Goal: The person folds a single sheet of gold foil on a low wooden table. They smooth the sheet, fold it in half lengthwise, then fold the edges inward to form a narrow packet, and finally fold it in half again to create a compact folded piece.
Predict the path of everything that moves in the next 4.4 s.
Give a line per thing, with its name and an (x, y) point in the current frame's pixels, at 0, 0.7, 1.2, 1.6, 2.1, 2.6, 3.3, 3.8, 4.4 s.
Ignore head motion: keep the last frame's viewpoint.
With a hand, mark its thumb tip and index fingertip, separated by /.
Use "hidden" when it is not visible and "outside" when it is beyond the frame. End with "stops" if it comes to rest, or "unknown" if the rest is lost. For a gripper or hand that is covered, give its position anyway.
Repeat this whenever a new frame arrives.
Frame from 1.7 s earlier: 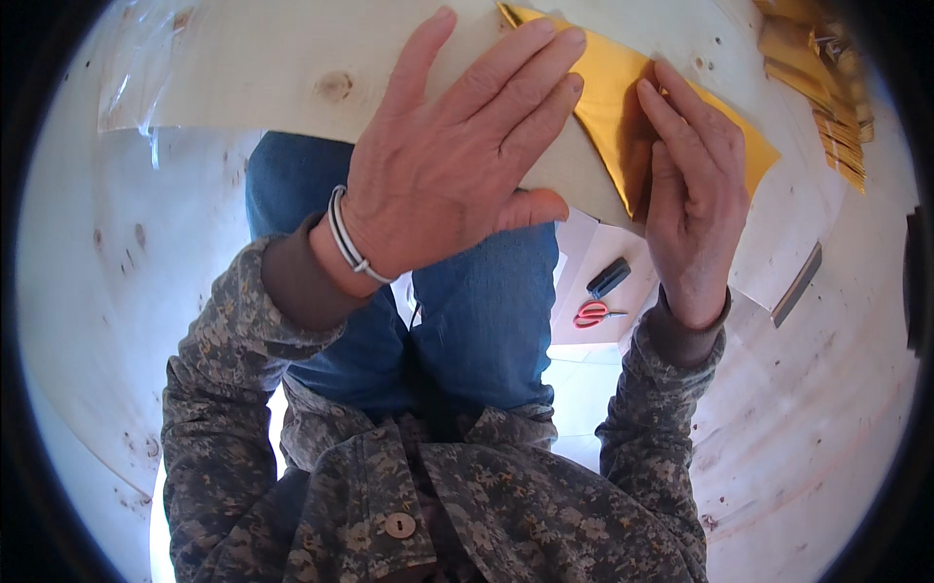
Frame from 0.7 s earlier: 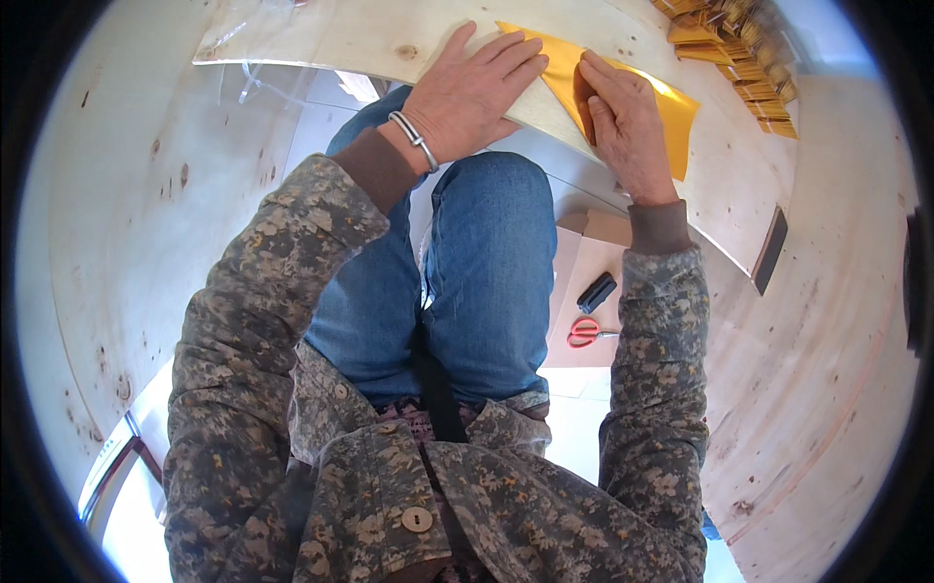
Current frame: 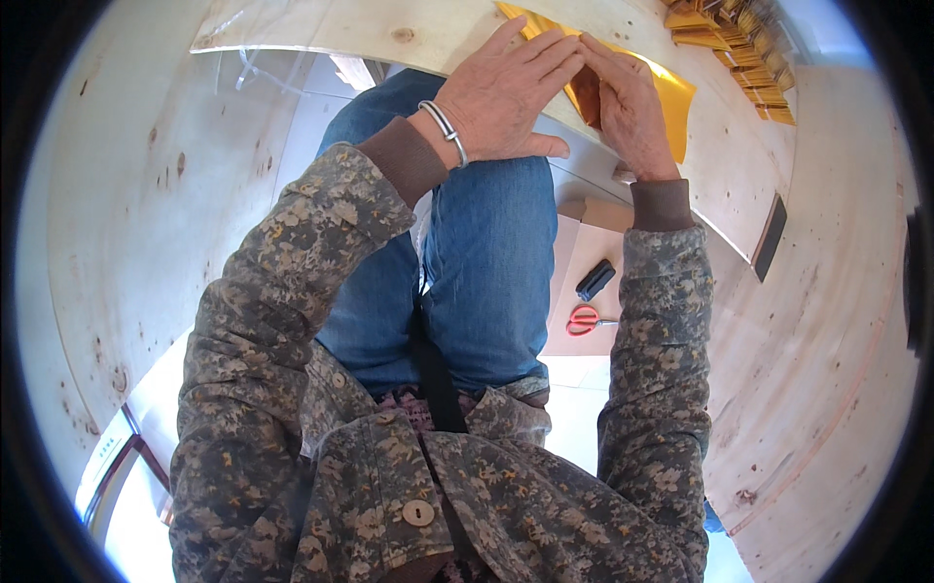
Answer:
gold foil sheet: (603, 77) (605, 81) (603, 76) (605, 77) (605, 75) (603, 72) (601, 69) (600, 77) (594, 109)
left hand: (555, 145)/(575, 59) (550, 144)/(590, 87) (562, 166)/(595, 115) (562, 162)/(591, 84) (567, 166)/(599, 87) (553, 99)/(533, 16) (545, 85)/(511, 6) (565, 137)/(551, 128) (578, 133)/(573, 141)
right hand: (592, 74)/(575, 49) (606, 72)/(578, 43) (603, 73)/(580, 45) (590, 89)/(580, 49) (579, 112)/(580, 45) (582, 115)/(582, 49) (579, 115)/(582, 48) (593, 86)/(579, 51) (591, 92)/(576, 66)

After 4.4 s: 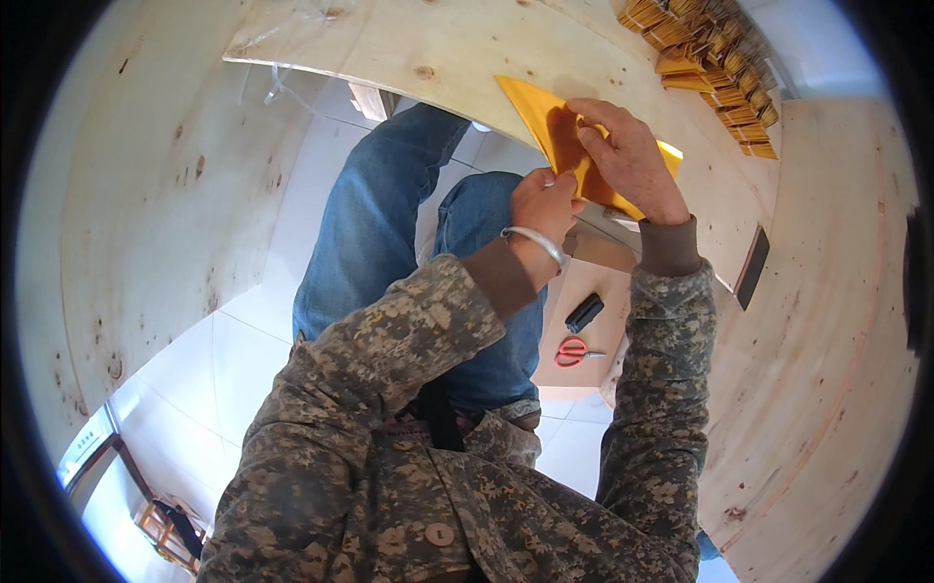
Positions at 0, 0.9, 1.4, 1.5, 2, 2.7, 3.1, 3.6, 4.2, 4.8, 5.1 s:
gold foil sheet: (588, 149) (570, 111) (584, 100) (589, 102) (569, 110) (557, 104) stops
left hand: (572, 171)/(568, 178) (554, 69)/(551, 43) (590, 126)/(616, 111) (559, 112)/(582, 100) (493, 110)/(517, 101) (516, 113)/(518, 95) (531, 92)/(523, 84) (530, 88)/(520, 89) (532, 85)/(523, 86) (530, 84)/(522, 84) (550, 91)/(535, 63)
right hand: (586, 133)/(574, 109) (638, 123)/(629, 134) (644, 133)/(635, 140) (651, 135)/(640, 142) (649, 187)/(638, 186) (540, 121)/(543, 118) (543, 111)/(544, 112) (545, 105)/(547, 103) (546, 102)/(547, 104) stops

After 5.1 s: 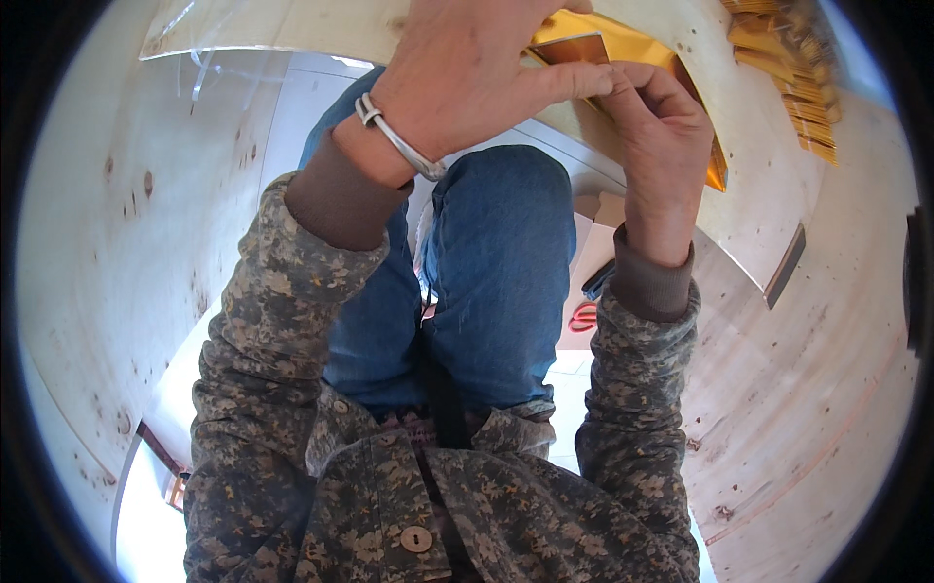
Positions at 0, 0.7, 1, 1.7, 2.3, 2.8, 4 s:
left hand: (608, 61)/(586, 15) (565, 51)/(551, 24) (549, 53)/(543, 28) (588, 38)/(577, 25) (579, 44)/(580, 25) (536, 42)/(539, 22) (580, 132)/(589, 69)
right hand: (599, 64)/(591, 66) (615, 63)/(609, 70) (612, 62)/(606, 70) (608, 68)/(602, 72) (613, 59)/(604, 67) (631, 63)/(625, 70) (640, 64)/(649, 66)

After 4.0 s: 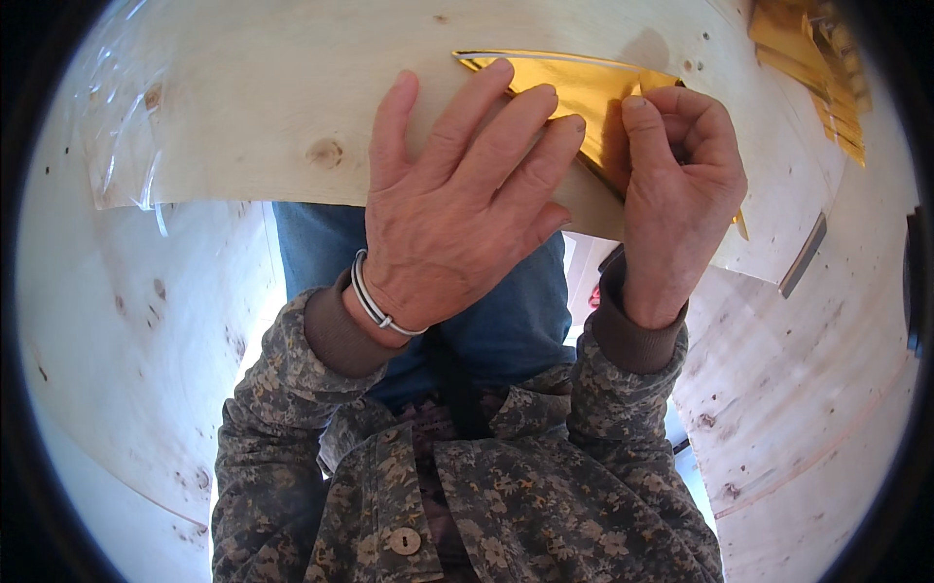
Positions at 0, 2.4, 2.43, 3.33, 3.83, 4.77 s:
gold foil sheet: (598, 117) outside outside outside outside (694, 485)

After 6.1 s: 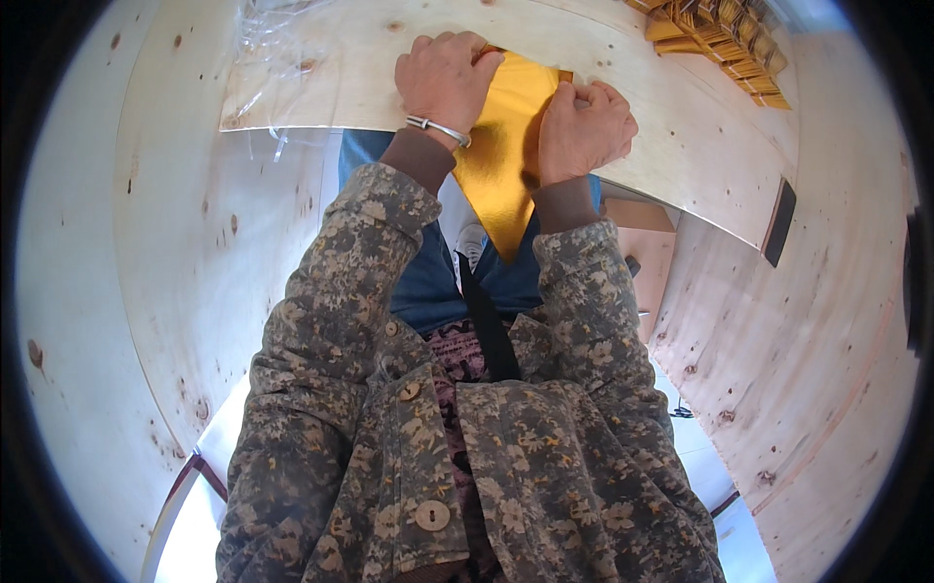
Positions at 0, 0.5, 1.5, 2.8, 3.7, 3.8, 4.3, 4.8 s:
gold foil sheet: (508, 137) (515, 140) (517, 141) (531, 122) stops
left hand: (495, 58)/(481, 49) (535, 118)/(550, 85) (538, 115)/(547, 85) (569, 122)/(527, 63) (565, 118)/(525, 59) (585, 133)/(548, 66) (563, 128)/(528, 69) (563, 122)/(520, 65)
right hand: (566, 88)/(572, 93) (568, 85)/(576, 87) (559, 109)/(560, 84) (554, 117)/(560, 87) stops

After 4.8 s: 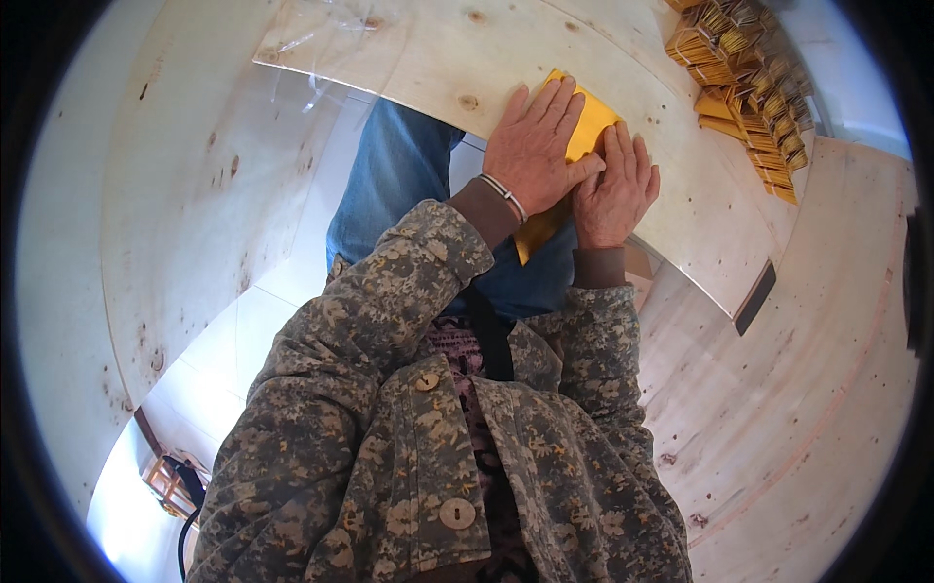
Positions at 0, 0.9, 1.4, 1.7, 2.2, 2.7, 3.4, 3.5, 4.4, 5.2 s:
left hand: (601, 161)/(578, 96) (594, 160)/(577, 93) (598, 150)/(578, 89) (589, 147)/(576, 83) (593, 182)/(576, 109) (563, 189)/(546, 112) (552, 206)/(534, 141) (550, 206)/(532, 143) (565, 201)/(544, 135) (578, 182)/(549, 130)

